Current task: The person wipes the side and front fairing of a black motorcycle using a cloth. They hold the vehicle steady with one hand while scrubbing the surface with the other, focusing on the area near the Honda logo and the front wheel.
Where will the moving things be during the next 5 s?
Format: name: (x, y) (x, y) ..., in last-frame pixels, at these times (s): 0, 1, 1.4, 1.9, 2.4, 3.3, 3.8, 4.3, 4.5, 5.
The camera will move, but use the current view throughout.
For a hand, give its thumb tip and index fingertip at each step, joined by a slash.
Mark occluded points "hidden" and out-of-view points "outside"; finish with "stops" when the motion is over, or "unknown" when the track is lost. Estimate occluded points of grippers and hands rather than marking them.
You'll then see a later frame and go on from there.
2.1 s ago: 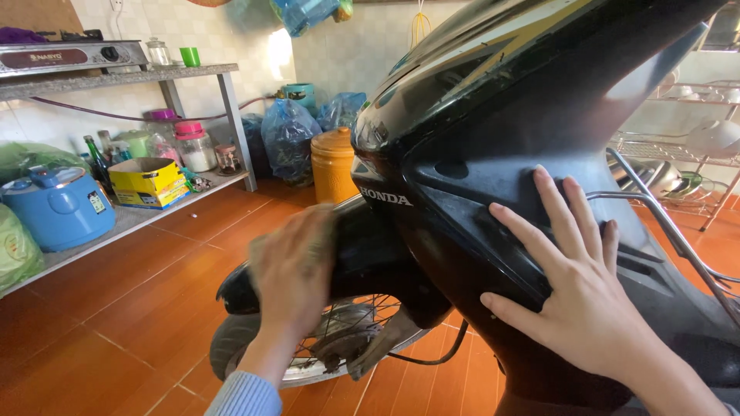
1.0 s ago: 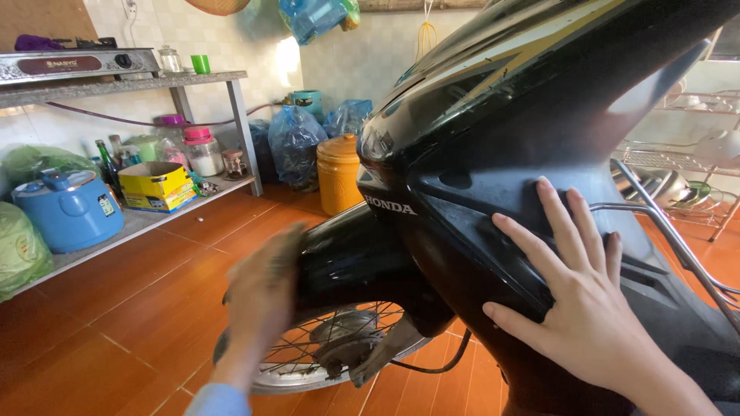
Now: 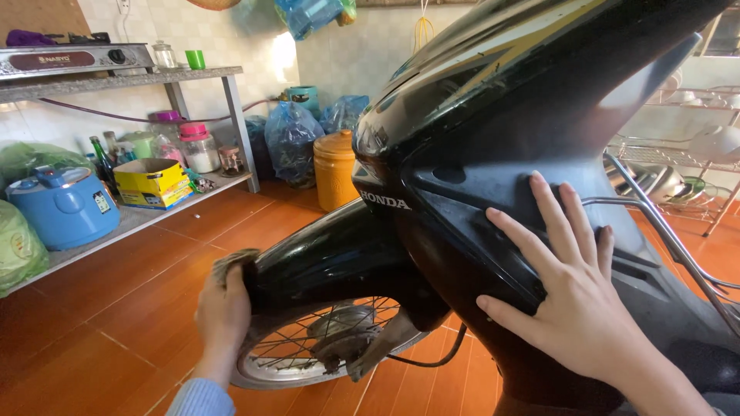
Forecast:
grey-brown cleaning cloth: (234, 268) (262, 262) (255, 269) (295, 254) (302, 262) (299, 274) (282, 292) (290, 272) (332, 242) (316, 240)
left hand: (244, 263)/(247, 262) (283, 247)/(292, 231) (276, 264)/(276, 240) (311, 264)/(312, 232) (311, 297)/(323, 253) (328, 316)/(332, 273) (322, 325)/(327, 289) (335, 304)/(328, 254) (354, 277)/(357, 227) (321, 263)/(334, 218)

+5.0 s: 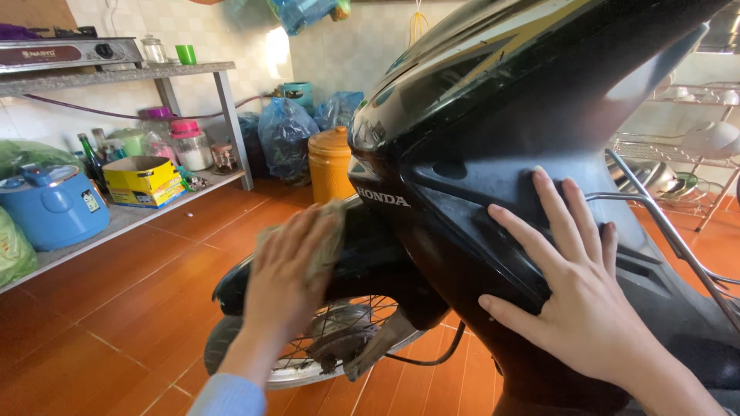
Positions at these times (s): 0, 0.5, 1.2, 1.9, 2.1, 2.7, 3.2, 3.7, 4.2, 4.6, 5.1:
grey-brown cleaning cloth: (310, 239) (288, 247) (250, 258) (295, 235) (247, 256) (291, 252) (282, 266) (247, 295) (265, 291) (272, 294) (283, 284)
left hand: (316, 262)/(328, 216) (296, 261)/(304, 220) (265, 249)/(267, 246) (303, 245)/(308, 216) (259, 250)/(270, 253) (309, 280)/(309, 239) (303, 298)/(307, 259) (288, 322)/(284, 283) (308, 322)/(303, 278) (326, 317)/(312, 280) (331, 316)/(329, 273)

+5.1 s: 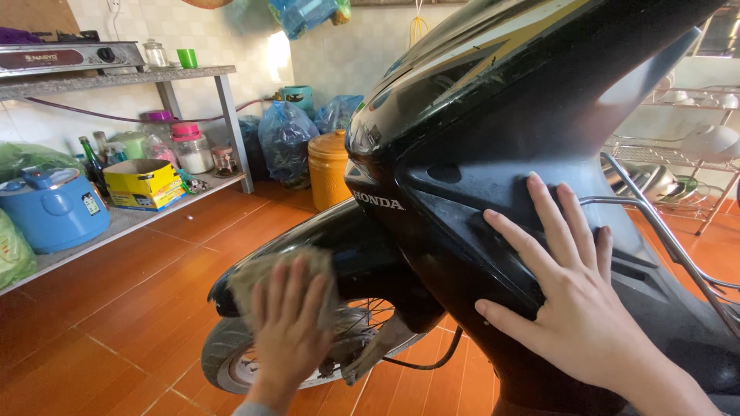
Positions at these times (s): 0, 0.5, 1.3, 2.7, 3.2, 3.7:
grey-brown cleaning cloth: (283, 284) (329, 260) (249, 271) (242, 261) (254, 255) (269, 243)
left hand: (330, 317)/(328, 273) (364, 306)/(365, 249) (272, 276)/(269, 241) (251, 257)/(260, 249) (266, 247)/(275, 235) (280, 244)/(289, 225)

